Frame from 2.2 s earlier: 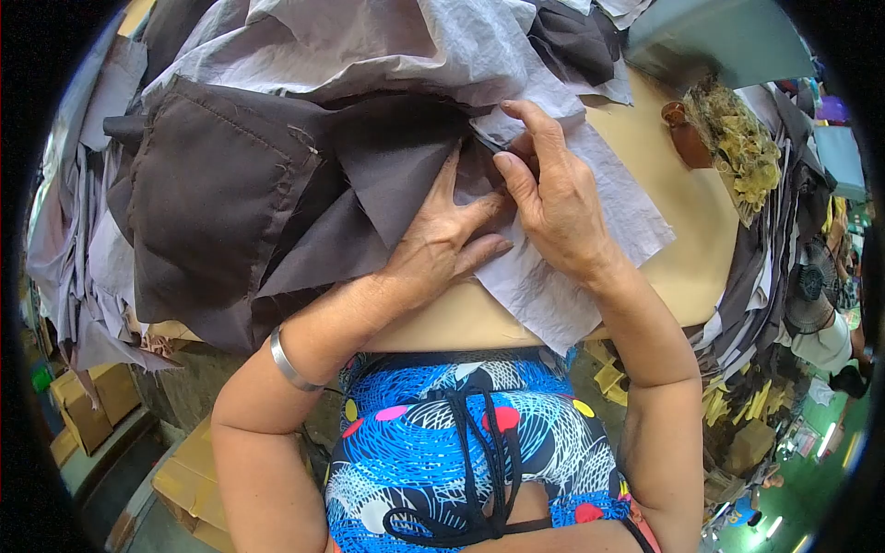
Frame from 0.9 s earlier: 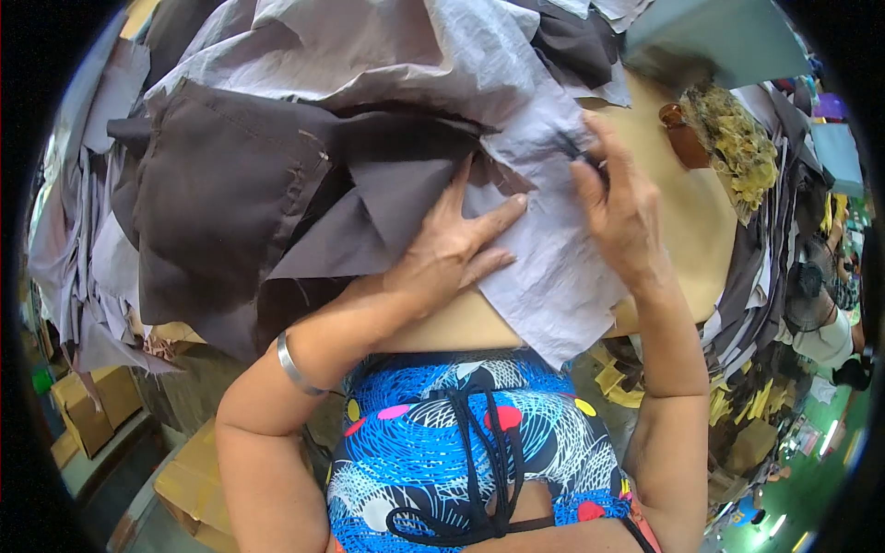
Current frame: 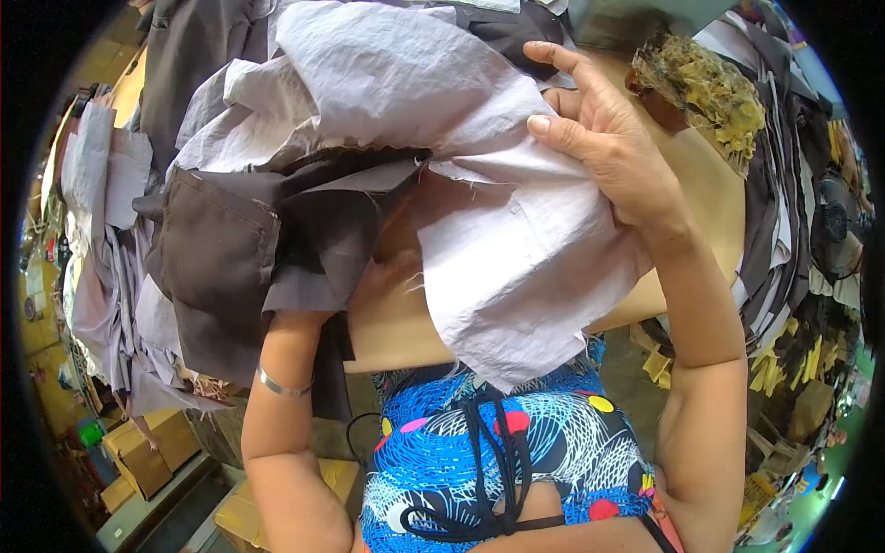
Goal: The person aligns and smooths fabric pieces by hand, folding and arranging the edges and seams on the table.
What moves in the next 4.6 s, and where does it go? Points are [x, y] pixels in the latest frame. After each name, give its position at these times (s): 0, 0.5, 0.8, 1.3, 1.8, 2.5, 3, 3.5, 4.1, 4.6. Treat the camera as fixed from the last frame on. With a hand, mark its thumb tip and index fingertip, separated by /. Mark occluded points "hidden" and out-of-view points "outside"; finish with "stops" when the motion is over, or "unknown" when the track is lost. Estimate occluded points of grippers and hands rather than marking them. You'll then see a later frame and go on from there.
lavender zippered fabric piece with dark lining: [380, 166] [392, 169] [402, 190] [422, 178] [421, 172] stops
left hand: [406, 248]/[408, 170] [422, 264]/[412, 187] [417, 338]/[419, 275] [388, 162]/[410, 121] [474, 265]/[503, 241] [489, 231]/[518, 220] [488, 231]/[506, 218] [492, 223]/[513, 205] [493, 231]/[516, 220] [491, 261]/[517, 238]
right hand: [530, 122]/[520, 56] [545, 166]/[533, 90] [540, 167]/[521, 90] [536, 159]/[524, 95] [537, 151]/[523, 84] [537, 150]/[525, 93] [540, 309]/[534, 286] [535, 307]/[526, 287] [537, 307]/[525, 288] [540, 159]/[542, 85]

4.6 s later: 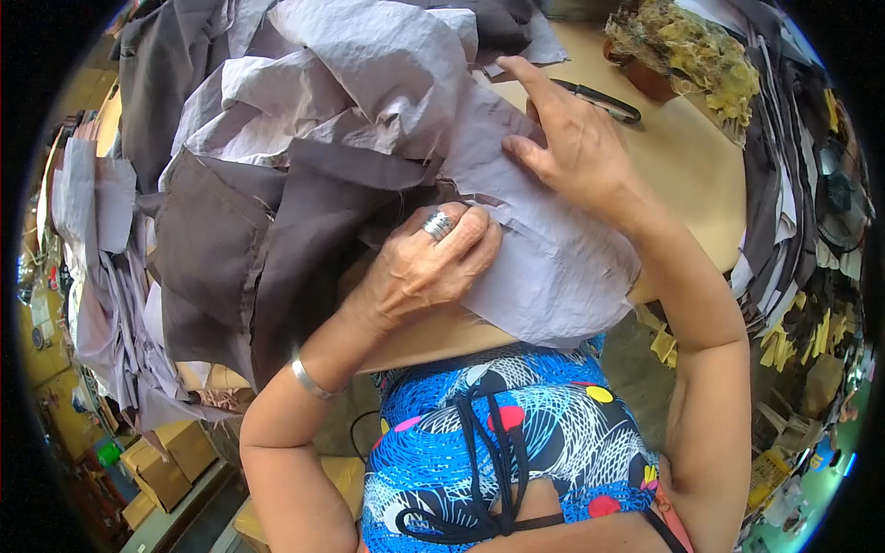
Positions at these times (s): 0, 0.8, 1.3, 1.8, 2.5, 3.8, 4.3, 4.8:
left hand: [469, 252]/[494, 227] [459, 248]/[507, 213] [461, 242]/[494, 216] [462, 253]/[520, 232] [457, 258]/[477, 231] [456, 219]/[478, 206] [453, 251]/[468, 234] [452, 255]/[462, 244]
right hand: [514, 140]/[507, 62] [530, 146]/[491, 76] [525, 144]/[485, 81] [522, 140]/[484, 78] [513, 136]/[475, 73] [510, 149]/[474, 80] [513, 157]/[469, 77] [509, 155]/[457, 87]

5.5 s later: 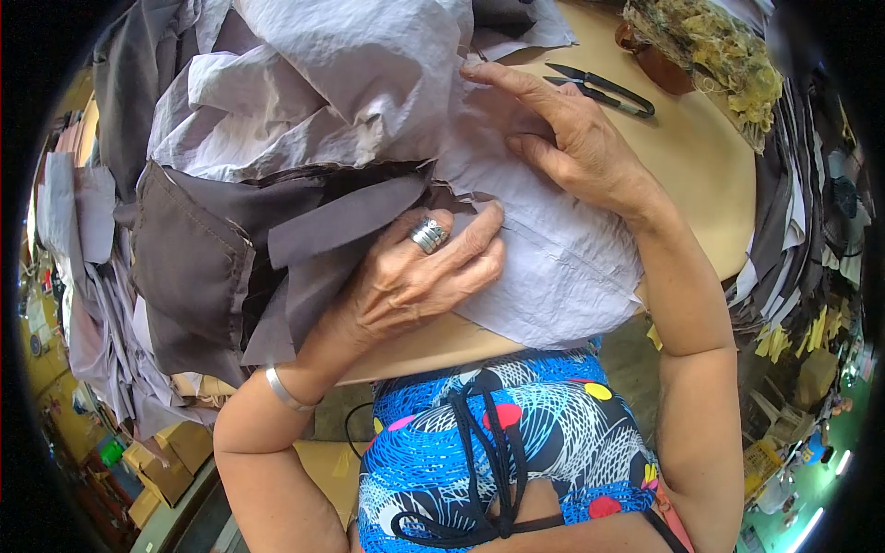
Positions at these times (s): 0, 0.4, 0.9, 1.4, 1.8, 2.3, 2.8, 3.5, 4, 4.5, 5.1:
lavender zippered fabric piece with dark lining: [373, 169] [376, 164] [376, 163] [378, 161] [378, 160] [370, 161] [373, 160] [376, 159] [370, 160] [344, 139] [345, 123]
left hand: [456, 261]/[485, 243] [460, 264]/[498, 241] [454, 258]/[478, 236] [462, 264]/[481, 238] [455, 254]/[479, 232] [411, 235]/[427, 204] [422, 241]/[452, 212] [435, 234]/[447, 223] [443, 252]/[471, 232] [404, 193]/[423, 164] [406, 171]/[409, 159]
right hand: [516, 136]/[468, 68] [516, 133]/[471, 67] [501, 132]/[462, 42] [504, 138]/[461, 52] [506, 137]/[463, 56] [490, 138]/[454, 58] [488, 124]/[456, 29] [494, 121]/[453, 34] [499, 108]/[450, 38] [492, 226]/[460, 196] [487, 230]/[446, 198]

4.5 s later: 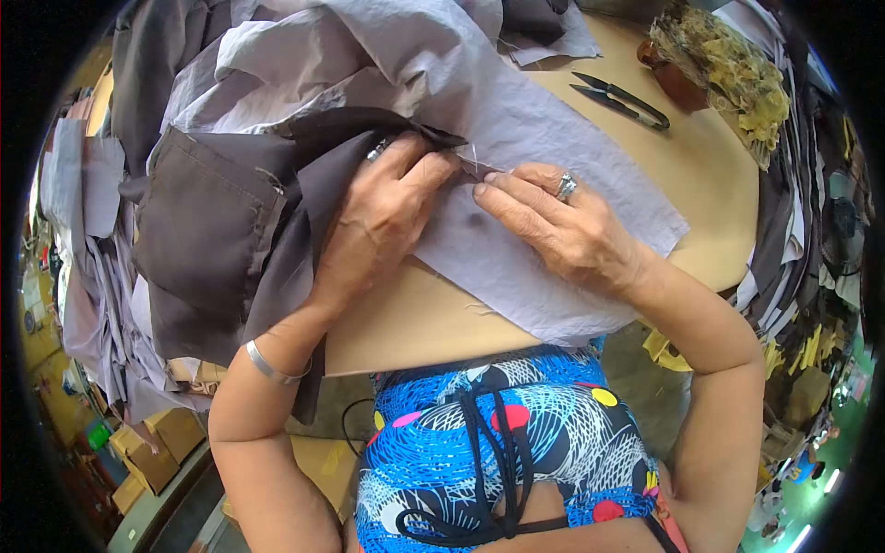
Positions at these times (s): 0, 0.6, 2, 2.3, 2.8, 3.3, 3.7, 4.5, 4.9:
left hand: [428, 186]/[450, 159] [431, 164]/[436, 152] [384, 191]/[422, 164] [416, 173]/[444, 145] [376, 183]/[407, 155] [381, 175]/[405, 155] [417, 176]/[446, 150] [411, 179]/[443, 153] [422, 185]/[431, 129]
right hand: [512, 225]/[486, 193] [506, 229]/[470, 194] [521, 199]/[477, 162] [529, 192]/[480, 139] [506, 205]/[468, 171] [516, 197]/[484, 168] [517, 99]/[502, 56] [521, 103]/[516, 66] [502, 185]/[479, 169]

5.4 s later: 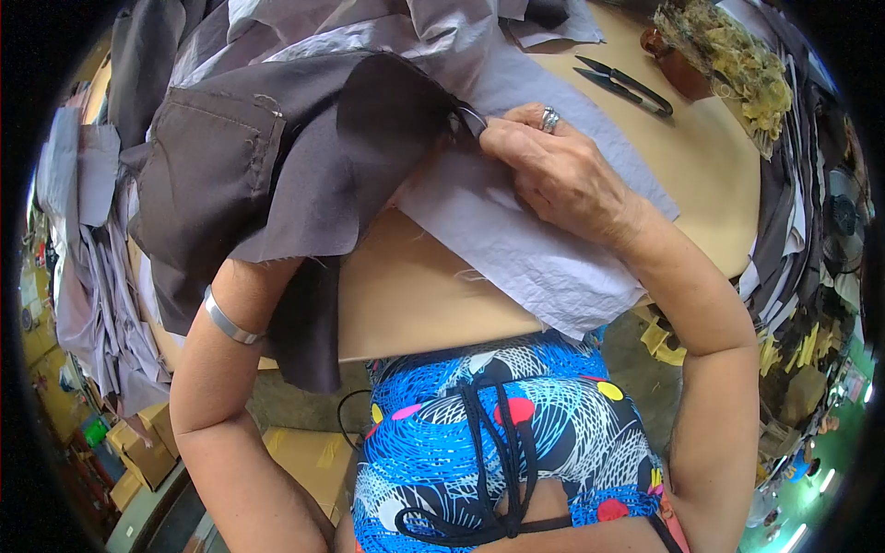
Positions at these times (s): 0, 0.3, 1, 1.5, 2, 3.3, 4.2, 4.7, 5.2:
lavender zippered fabric piece with dark lining: [380, 118] [383, 115] [386, 116] [386, 111] [381, 110] [403, 115] [298, 56] [310, 84] [334, 134]
left hand: [388, 163]/[438, 131] [389, 162]/[440, 126] [381, 175]/[403, 127] [357, 153]/[379, 109] [378, 168]/[402, 113] [394, 160]/[398, 106] [316, 43]/[363, 48] [439, 211]/[414, 144] [398, 278]/[419, 237]
right hand: [506, 165]/[485, 146] [510, 161]/[488, 147] [498, 177]/[469, 150] [474, 175]/[460, 150] [474, 159]/[458, 136] [621, 295]/[623, 287] outside outside [592, 70]/outside

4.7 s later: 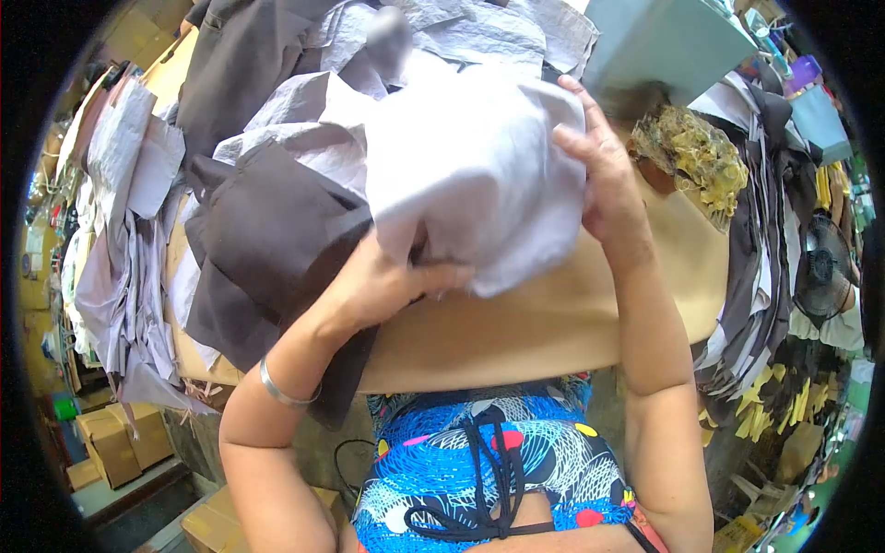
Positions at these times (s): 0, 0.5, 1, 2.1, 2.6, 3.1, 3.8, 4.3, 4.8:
lavender zippered fabric piece with dark lining: [394, 173] [407, 213] [411, 220] [377, 234] [365, 244] [344, 184] [352, 196] [307, 183] [346, 174]
left hand: [469, 276]/[455, 229] [425, 328]/[444, 298] [454, 327]/[447, 285] [297, 307]/[268, 281] [297, 340]/[271, 304] [85, 126]/[85, 108] [200, 217]/[205, 210] [99, 141]/[96, 112] [262, 245]/[263, 213]
right hand: [553, 128]/[553, 80] [567, 197]/[548, 65] [558, 137]/[555, 80] [526, 303]/[500, 229] [533, 245]/[481, 202] [493, 98]/[487, 53] [554, 117]/[588, 32] [534, 147]/[483, 10] [468, 223]/[414, 177]

